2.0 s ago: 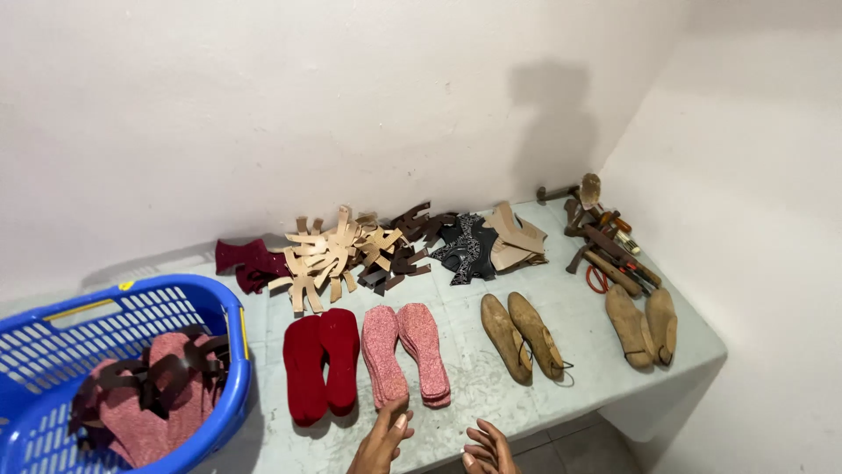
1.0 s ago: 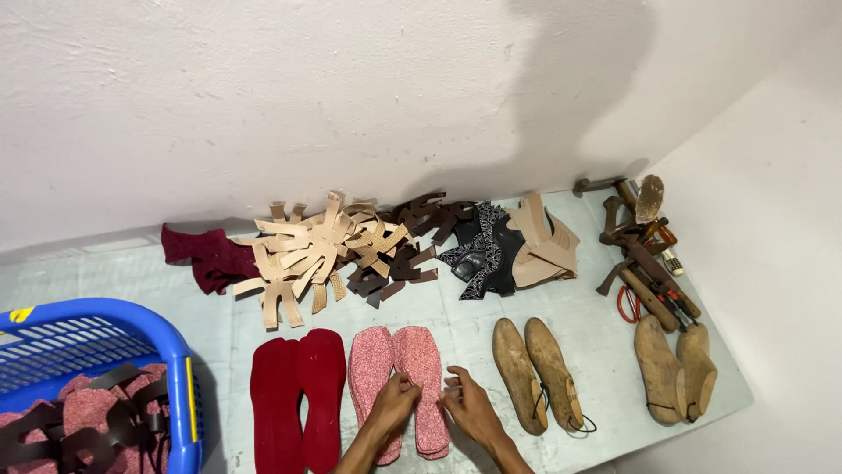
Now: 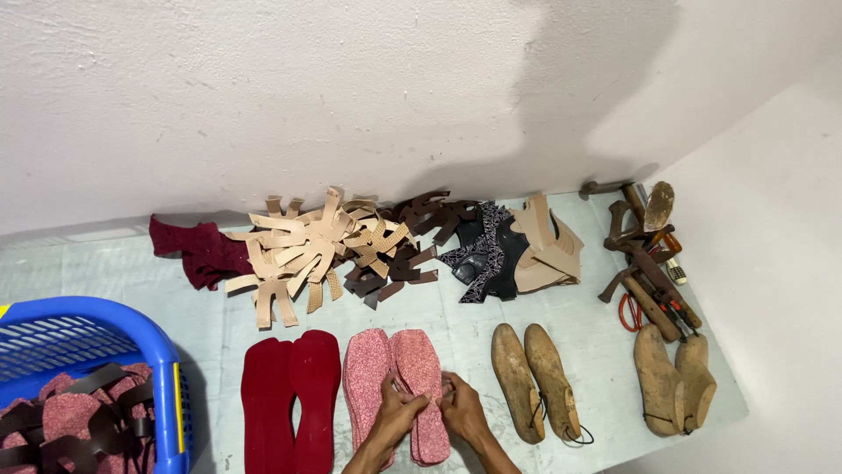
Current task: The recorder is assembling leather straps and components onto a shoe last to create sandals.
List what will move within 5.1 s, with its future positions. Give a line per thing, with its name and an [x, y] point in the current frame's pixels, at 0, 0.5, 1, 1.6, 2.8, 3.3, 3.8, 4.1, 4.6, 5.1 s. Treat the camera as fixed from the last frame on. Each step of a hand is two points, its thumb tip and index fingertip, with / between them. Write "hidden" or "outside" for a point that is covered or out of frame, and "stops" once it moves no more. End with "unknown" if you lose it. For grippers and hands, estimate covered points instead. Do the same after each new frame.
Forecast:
pink speckled insole: [425, 394] [436, 415] [468, 426] [515, 415] [483, 429] [414, 428] [385, 408] [365, 364] hidden hidden
wooden shoe last: [551, 381] [551, 381] [551, 381] [554, 381] [522, 374] [430, 390] [415, 390] [410, 386] [406, 386] [367, 397]
left hand: [430, 395]/[394, 378] [432, 418]/[427, 417] [466, 440]/[460, 432] [516, 431]/[513, 423] [476, 420]/[474, 432] [415, 442]/[415, 415] [447, 469]/[365, 402] outside/[379, 384] [456, 471]/[378, 375] outside/[318, 392]
right hand: [438, 401]/[442, 376] [464, 425]/[467, 399] [535, 452]/[543, 428] [583, 424]/[596, 387] [549, 427]/[548, 374] [455, 461]/[459, 390] [436, 458]/[442, 384] [429, 450]/[440, 373] [421, 460]/[437, 367] outside/[445, 398]

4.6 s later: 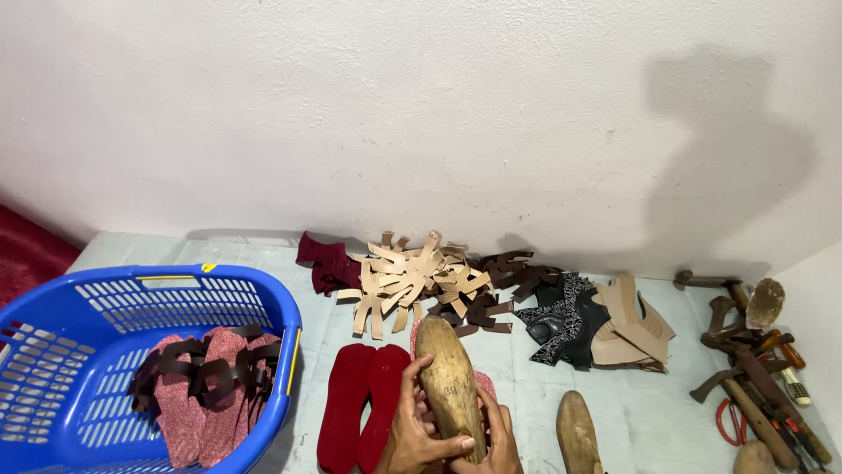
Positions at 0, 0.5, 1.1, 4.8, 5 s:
wooden shoe last: [450, 391] [420, 380] [403, 367] hidden hidden
dark brown leather strap: [474, 315] [474, 315] [474, 315] [480, 320] [505, 340]
left hand: [468, 431]/[427, 355] [435, 414]/[382, 340] [385, 373]/[337, 340] unknown
right hand: [449, 452]/[479, 381] [445, 463]/[476, 391] [508, 436]/[497, 436] [495, 331]/[502, 315] [509, 346]/[516, 331]

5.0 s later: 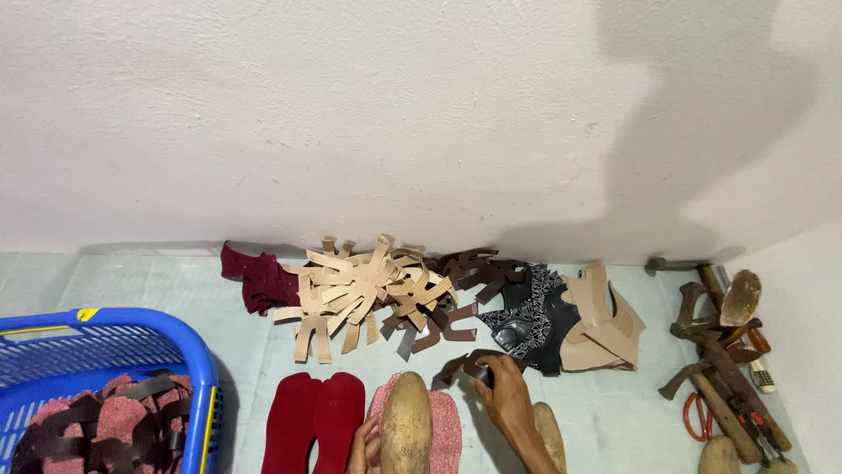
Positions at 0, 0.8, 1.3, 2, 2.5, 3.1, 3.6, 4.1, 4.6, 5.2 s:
dark brown leather strap: [468, 366] outside outside outside outside outside outside outside outside outside
right hand: [473, 382]/[481, 361] outside outside/[417, 458] outside/[483, 430] outside/[454, 458] outside outside outside outside outside

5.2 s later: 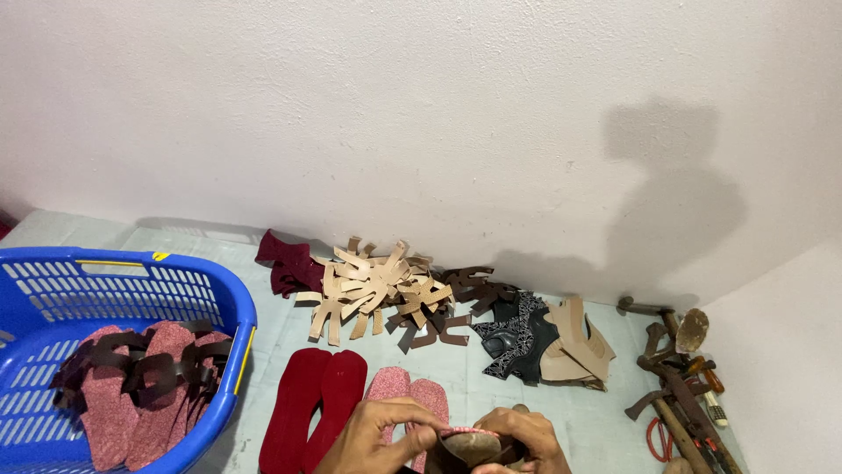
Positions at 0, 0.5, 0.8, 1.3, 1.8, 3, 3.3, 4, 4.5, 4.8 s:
pink speckled insole: [466, 431] [451, 425] [446, 437] [443, 457] [437, 462] hidden hidden hidden hidden hidden
wooden shoe last: [471, 450] [450, 440] [442, 452] [424, 450] [409, 448] [416, 450] [412, 452] [407, 464] [405, 469] [401, 457]
dark brown leather strap: [445, 461] [483, 453] [487, 452] [475, 471] outside [418, 416] [417, 418] [399, 438] [394, 438] [392, 421]
left hand: [436, 437]/[440, 433] [446, 453]/[444, 423] [431, 460]/[428, 429] outside/[431, 464] outside [422, 380]/[420, 383] [426, 397]/[424, 392] [397, 415]/[393, 408] [408, 412]/[404, 412] [407, 395]/[404, 391]
right hand: [477, 465]/[483, 433] [450, 464]/[467, 433] [463, 465]/[484, 422] [490, 468]/[486, 469] outside/[467, 459] [417, 429]/[448, 376] [416, 440]/[447, 370] [445, 428]/[439, 429] [425, 445]/[415, 428] [442, 436]/[424, 404]

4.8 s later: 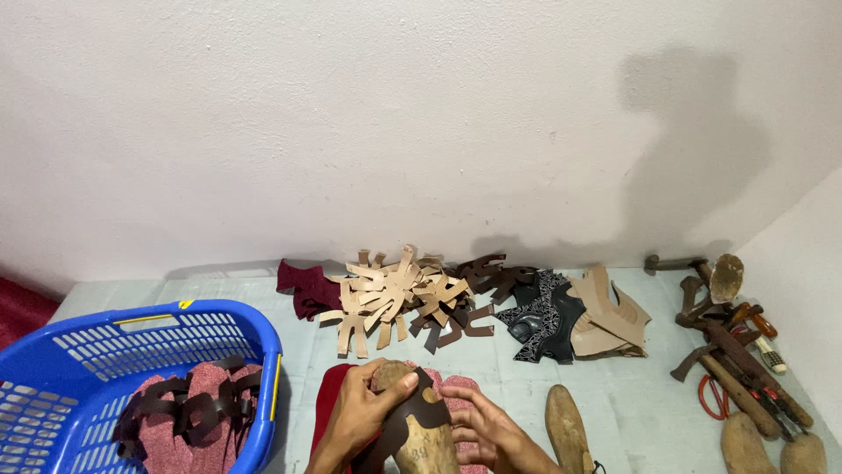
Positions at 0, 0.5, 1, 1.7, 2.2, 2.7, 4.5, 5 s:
pink speckled insole: hidden hidden hidden hidden [480, 305] [482, 301] [535, 409] hidden
wooden shoe last: [424, 445] [461, 449] [466, 465] [517, 433] [430, 357] [429, 352] [482, 455] [489, 456]
dark brown leather strap: [409, 412] [422, 429] [435, 447] [429, 443] [439, 416] [429, 427] [416, 454] [430, 460]
left hand: [417, 385]/[417, 382] [408, 418]/[405, 418] [443, 471]/[429, 422] outside/[440, 424] [408, 410]/[418, 374] [407, 417]/[427, 379] [392, 458]/[417, 436] unknown
right hand: [463, 418]/[445, 391] outside/[456, 371] outside/[450, 388] [466, 471]/[448, 383] [467, 415]/[466, 382] [458, 402]/[458, 407] [535, 421]/[521, 391] outside/[518, 426]

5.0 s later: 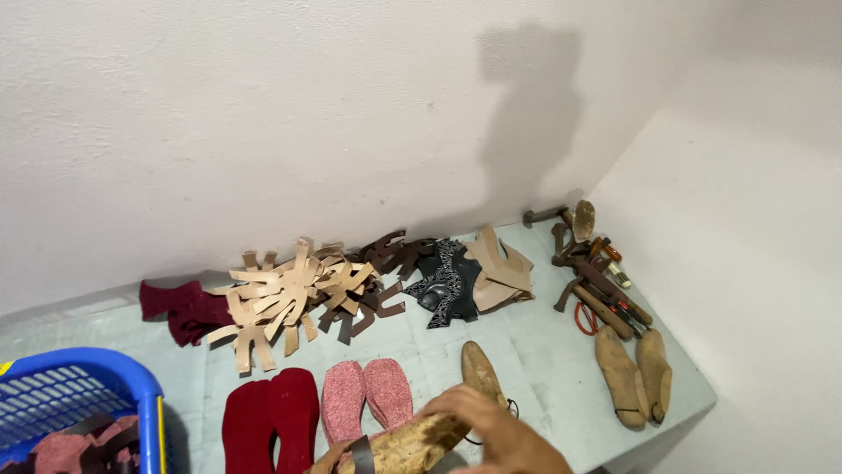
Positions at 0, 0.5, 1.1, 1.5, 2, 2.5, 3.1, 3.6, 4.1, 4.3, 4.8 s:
pink speckled insole: hidden hidden [420, 453] [451, 448] [498, 430] [535, 424] [511, 445] outside outside outside outside
wooden shoe last: [410, 446] [441, 455] [542, 383] [529, 374] [524, 383] [524, 383] [524, 383] [524, 383] [524, 383] [524, 383] hidden
dark brown leather strap: [353, 465] [368, 465] [382, 463] [415, 465] [466, 448] [519, 439] [512, 452] [454, 465] outside outside outside
right hand: [444, 458]/[433, 411] [474, 470]/[451, 430] [534, 404]/[554, 400] [518, 392]/[538, 383] [541, 377]/[554, 360] [525, 432]/[512, 416] [528, 447]/[492, 443] [489, 471]/[465, 432] outside outside outside

